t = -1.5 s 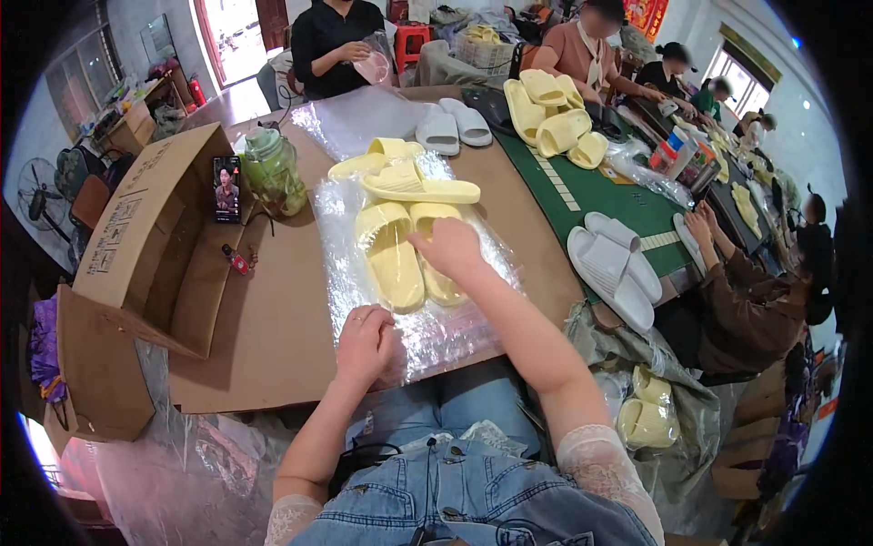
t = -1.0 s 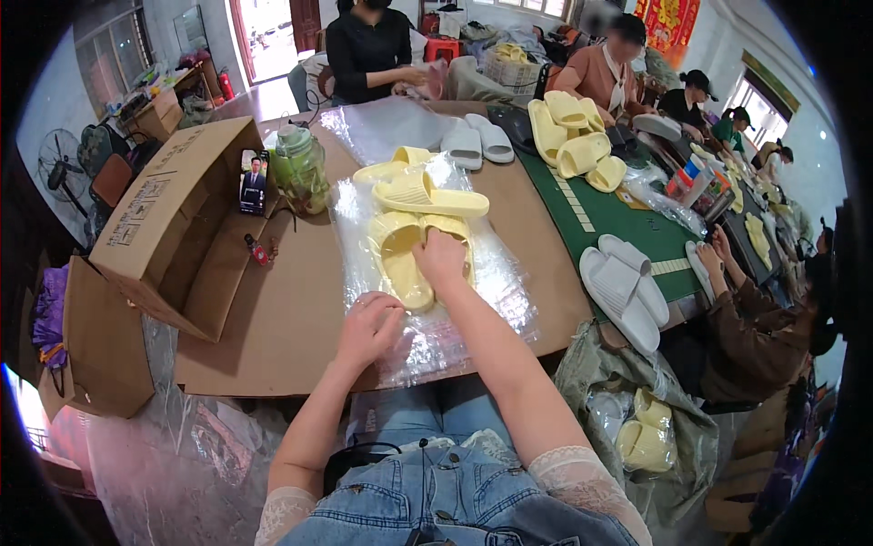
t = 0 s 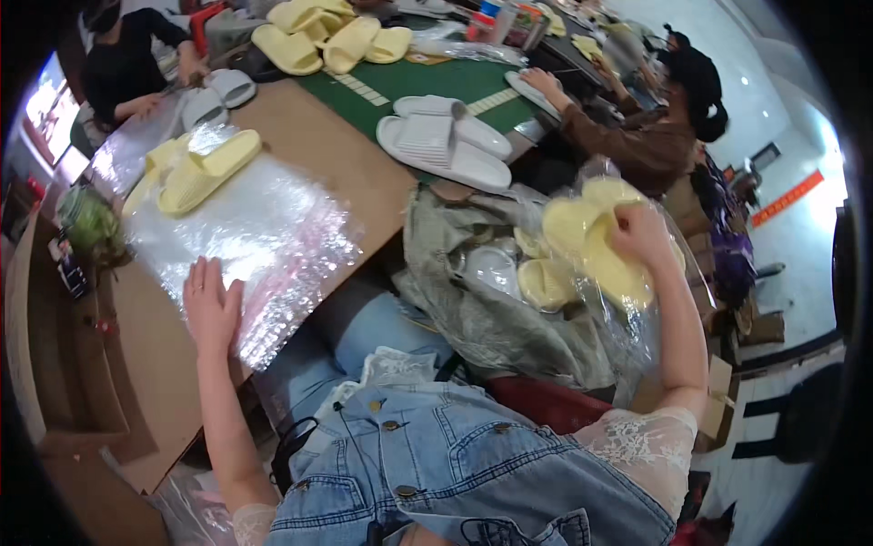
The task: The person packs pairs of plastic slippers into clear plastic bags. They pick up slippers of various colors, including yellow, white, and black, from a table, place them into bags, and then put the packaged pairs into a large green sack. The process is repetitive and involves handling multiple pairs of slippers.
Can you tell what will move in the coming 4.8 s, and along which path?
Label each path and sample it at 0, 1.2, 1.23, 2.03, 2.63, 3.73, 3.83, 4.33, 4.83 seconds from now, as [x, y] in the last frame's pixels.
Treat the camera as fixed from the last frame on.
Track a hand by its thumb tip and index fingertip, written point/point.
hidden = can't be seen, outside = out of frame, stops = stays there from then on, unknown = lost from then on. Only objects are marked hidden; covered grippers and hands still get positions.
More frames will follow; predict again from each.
bagged pair of yellow slippers: [603, 240] [534, 271] stops
pair of light grey slippers: [445, 141] [445, 141] [444, 143] [437, 165] [382, 142] [342, 301] [323, 297] [287, 265] [289, 236]
clear plastic bag: hidden hidden hidden [258, 239] [253, 239] [246, 254] [248, 258] [294, 274] [302, 262]
left hand: [234, 285]/[215, 262] [232, 292]/[212, 268] [236, 289]/[216, 265] [293, 313]/[278, 284] [281, 289]/[267, 273] [301, 279]/[301, 268] [316, 283]/[316, 271] [363, 335]/[371, 318] [315, 349]/[312, 333]
right hand: [614, 226]/[623, 225] [477, 173]/[480, 172] [474, 166]/[478, 159] [444, 155]/[458, 150] [418, 153]/[416, 126] [348, 280]/[353, 266] [335, 281]/[342, 268] [309, 254]/[318, 244] [294, 241]/[294, 211]

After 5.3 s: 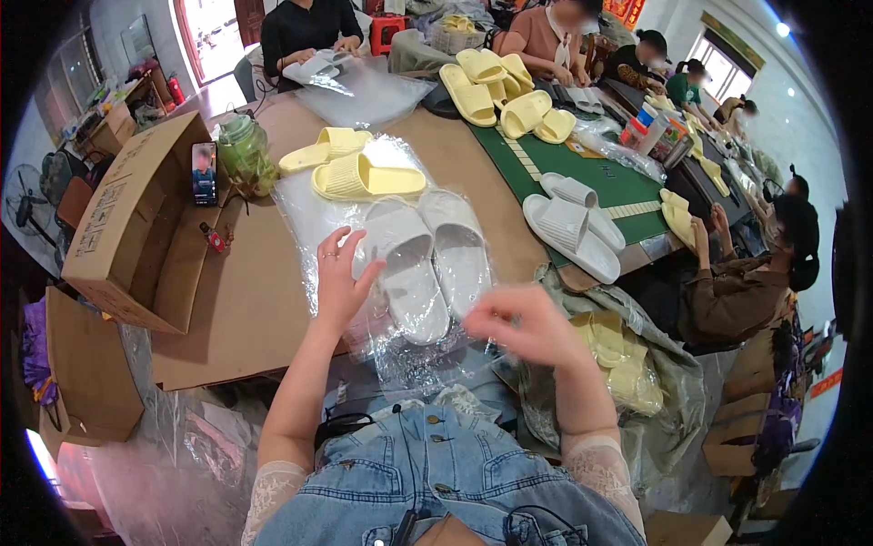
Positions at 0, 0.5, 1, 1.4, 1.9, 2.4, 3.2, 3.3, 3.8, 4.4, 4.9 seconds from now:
pair of light grey slippers: [428, 262] [425, 259] [420, 256] [546, 251] [630, 396] [612, 328] [594, 349] [597, 347] [587, 345] stops
clear plastic bag: [428, 284] [429, 277] [424, 273] [547, 258] [635, 401] [613, 332] [596, 353] [599, 351] [588, 348] stops
pair of light grey slippers: [573, 225] [573, 225] [573, 225] [573, 225] [573, 225] [573, 225] [573, 225] [573, 225] [576, 227] [546, 255] [470, 325]
left hand: [381, 265]/[362, 236] [377, 269]/[361, 243] [373, 264]/[352, 235] [365, 263]/[349, 234] [358, 259]/[346, 236] [357, 262]/[346, 238] [361, 267]/[351, 242] [364, 268]/[353, 242] [392, 288]/[379, 250] [390, 274]/[393, 266] [396, 257]/[399, 252]
right hand: [470, 330]/[470, 326] [421, 261]/[453, 251] [424, 247]/[437, 247] [556, 249]/[564, 249] [612, 427]/[615, 419] [600, 345]/[598, 339] [547, 344]/[548, 338] [545, 349]/[548, 343] [581, 225]/[594, 209] [554, 242]/[563, 246] [482, 323]/[483, 311]

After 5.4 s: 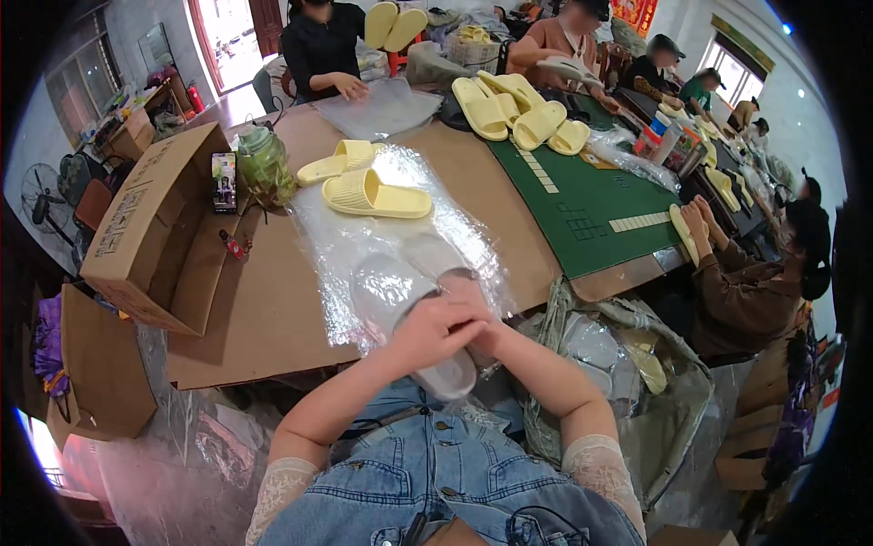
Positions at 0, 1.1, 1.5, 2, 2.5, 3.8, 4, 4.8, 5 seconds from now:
pair of light grey slippers: [423, 303] [434, 275] [428, 269] [473, 274] [673, 360] [598, 366] stops
clear plastic bag: [420, 293] [439, 295] [434, 287] [476, 284] [680, 365] [599, 369] stops
pair of yellow slippers: [683, 232] [683, 232] [683, 232] [683, 232] [683, 232] [683, 232] [601, 236] [583, 264] [575, 269]
left hand: [479, 327]/[486, 318] [399, 282]/[386, 246] [398, 282]/[386, 247] [387, 275]/[377, 248] [379, 277]/[376, 264] [378, 280]/[377, 268] [382, 281]/[381, 270] [408, 294]/[404, 273] [397, 279]/[401, 273]
right hand: [430, 307]/[434, 298] [462, 300]/[469, 297] [422, 267]/[445, 257] [490, 269]/[502, 267] [669, 387]/[675, 381] [634, 305]/[639, 302] [609, 250]/[624, 231] [586, 261]/[596, 264] [580, 263]/[589, 268]

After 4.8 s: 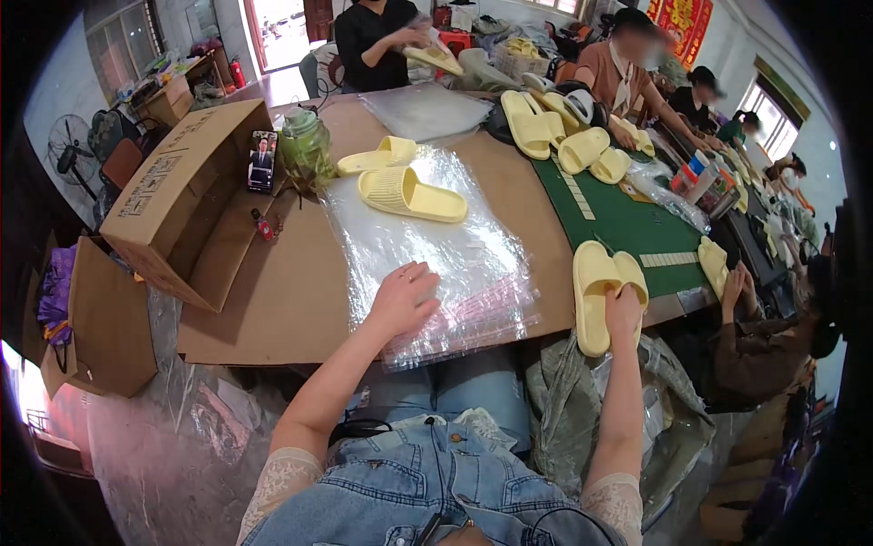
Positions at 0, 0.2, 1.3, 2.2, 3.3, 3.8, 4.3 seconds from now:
pair of yellow slippers: [607, 292] [600, 296] [462, 300] [463, 277] stops
clear plastic bag: [436, 259] [437, 263] [459, 313] [482, 304] stops
left hand: [434, 301]/[433, 280] [425, 284]/[430, 279] [496, 375]/[510, 366] [289, 233]/[288, 235] [288, 228]/[286, 226] [321, 236]/[316, 227] [371, 544]/outside
right hand: [610, 290]/[620, 294] [605, 292]/[612, 297] [453, 307]/[462, 307] [466, 268]/[482, 273] stops

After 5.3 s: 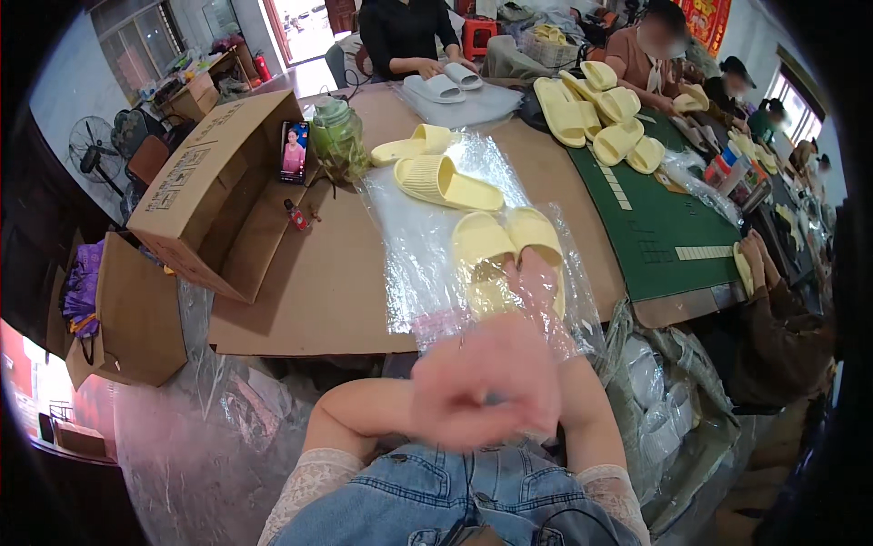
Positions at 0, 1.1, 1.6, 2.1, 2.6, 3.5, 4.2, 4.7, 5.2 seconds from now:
pair of yellow slippers: [507, 265] [513, 274] [513, 271] [534, 289] [686, 426] [686, 387] stops
clear plastic bag: [521, 284] [522, 302] [519, 296] [543, 305] [690, 440] [688, 395] [683, 386] stops
pair of yellow slippers: [743, 269] [743, 269] [743, 269] [743, 269] [743, 269] [743, 269] [685, 267] [660, 271] [552, 257]
left hand: [532, 430]/[533, 420] [462, 270]/[456, 240] [460, 270]/[457, 238] [448, 253]/[442, 229] [439, 255]/[438, 233] [446, 261]/[441, 239] [446, 261]/[441, 239] [452, 266]/[450, 244] [450, 264]/[447, 246]
right hand: [507, 258]/[522, 264] [541, 401]/[533, 376] [512, 272]/[533, 275] [528, 286]/[537, 287] [698, 418]/[703, 423] [657, 368]/[664, 370] [682, 276]/[692, 267] [661, 268]/[666, 267] [573, 251]/[574, 226]

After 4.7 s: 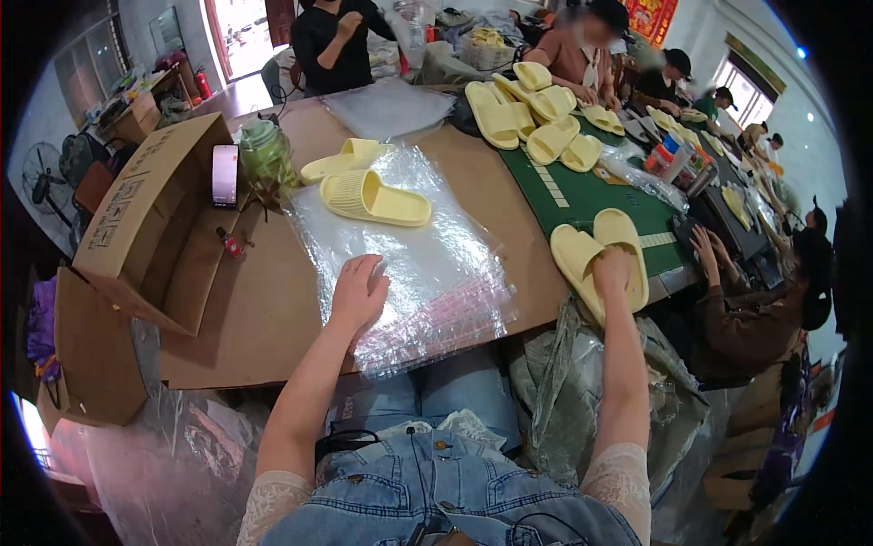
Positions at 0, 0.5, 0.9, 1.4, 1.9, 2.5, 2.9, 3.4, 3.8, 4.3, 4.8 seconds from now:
pair of yellow slippers: [600, 262] [479, 265] [442, 266] [494, 293] [512, 301] [476, 355] [452, 329] [426, 298] [419, 292] stops
clear plastic bag: [409, 266] [409, 266] [409, 266] [393, 263] [393, 265] [405, 261] [422, 290] [435, 303] [428, 312] stops
left hand: [383, 281]/[379, 260] [381, 280]/[377, 262] [386, 282]/[383, 268] [411, 313]/[403, 272] [409, 294]/[406, 280] [416, 279]/[417, 276] [450, 348]/[458, 339] [465, 397]/[478, 393] [426, 339]/[431, 309] [390, 282]/[389, 258] unknown
right hand: [601, 259]/[607, 257] [504, 255]/[503, 229] [441, 258]/[464, 253] [501, 278]/[512, 287] [517, 292]/[525, 297] [472, 349]/[484, 346] [454, 322]/[464, 323] [423, 282]/[438, 295] [411, 283]/[422, 286] [411, 274]/[428, 282] [408, 274]/[428, 281]

